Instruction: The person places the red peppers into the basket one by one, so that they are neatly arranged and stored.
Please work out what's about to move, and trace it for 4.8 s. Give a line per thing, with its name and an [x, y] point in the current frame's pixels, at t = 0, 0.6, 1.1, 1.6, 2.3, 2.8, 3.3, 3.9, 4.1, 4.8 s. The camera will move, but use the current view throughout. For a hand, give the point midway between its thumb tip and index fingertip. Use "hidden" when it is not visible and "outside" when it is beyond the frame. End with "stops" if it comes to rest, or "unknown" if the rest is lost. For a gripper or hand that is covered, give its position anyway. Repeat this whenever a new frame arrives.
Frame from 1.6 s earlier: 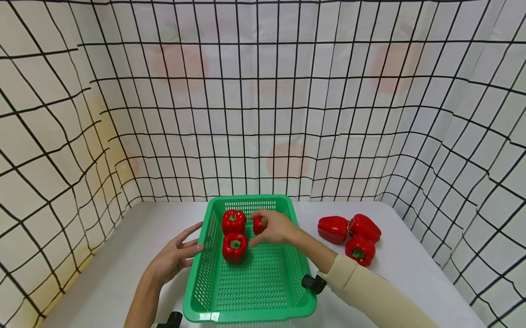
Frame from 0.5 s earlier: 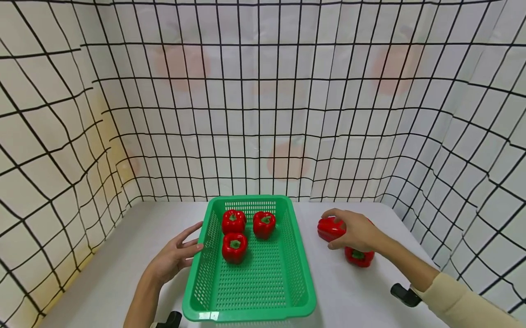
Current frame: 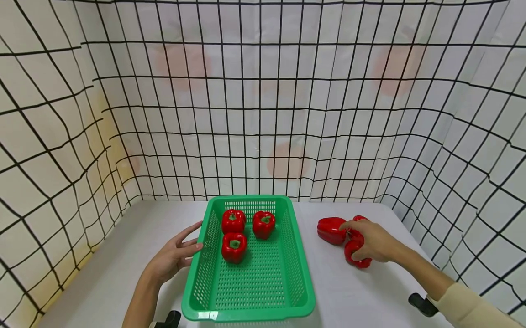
red bell pepper: [358, 251] [357, 251] [357, 253] [355, 254] [352, 255] [346, 238] [327, 217] [290, 213] [283, 215] [269, 229]
right hand: [349, 245] [357, 257] [359, 258] [357, 258] [354, 257] [347, 241] [329, 216] [295, 211] [287, 214] [272, 227]

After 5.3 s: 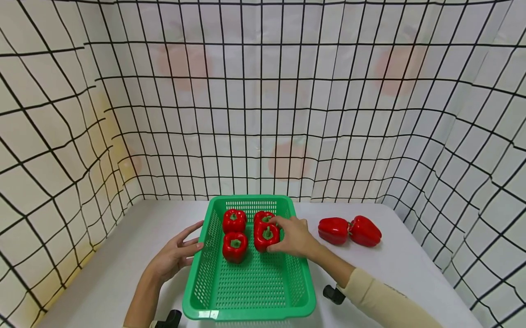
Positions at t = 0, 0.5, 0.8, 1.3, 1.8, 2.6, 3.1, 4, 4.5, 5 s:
right hand: [271, 235] [270, 239] [270, 240] [270, 241] [271, 243] [280, 226] [313, 209] [355, 212] [358, 216] [360, 221]

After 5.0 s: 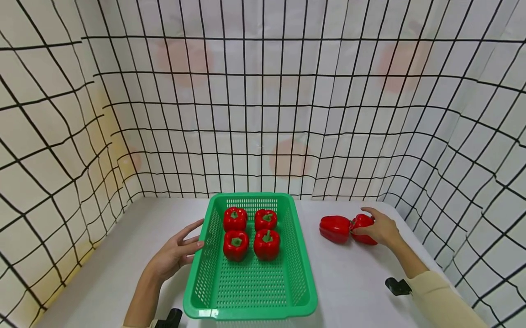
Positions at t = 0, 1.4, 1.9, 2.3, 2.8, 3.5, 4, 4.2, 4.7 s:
red bell pepper: [365, 229] [363, 221] [363, 212] [352, 206] [329, 202] [294, 205] [274, 217] [266, 226] [252, 247]
right hand: [362, 220] [364, 215] [363, 207] [353, 202] [330, 200] [297, 204] [276, 217] [269, 225] [254, 245]

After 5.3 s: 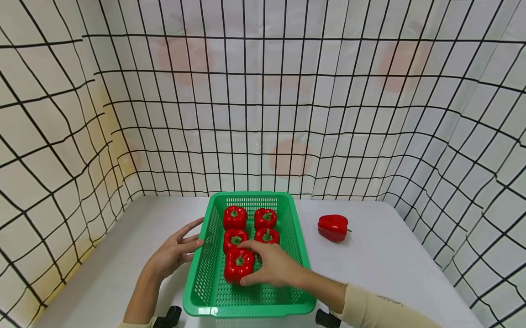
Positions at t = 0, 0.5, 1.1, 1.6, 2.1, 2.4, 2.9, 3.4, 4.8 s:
right hand: [241, 262] [239, 264] [236, 265] [235, 266] [237, 263] [244, 257] [271, 234] [309, 216] [346, 224]

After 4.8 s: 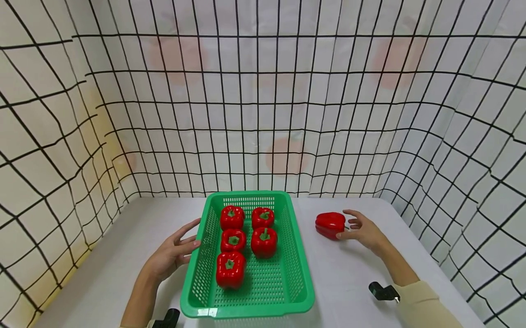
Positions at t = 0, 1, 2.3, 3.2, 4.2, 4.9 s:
red bell pepper: [330, 225] [334, 222] [312, 215] [276, 236] [265, 259] [264, 265]
right hand: [343, 222] [344, 219] [314, 209] [275, 232] [263, 255] [263, 261]

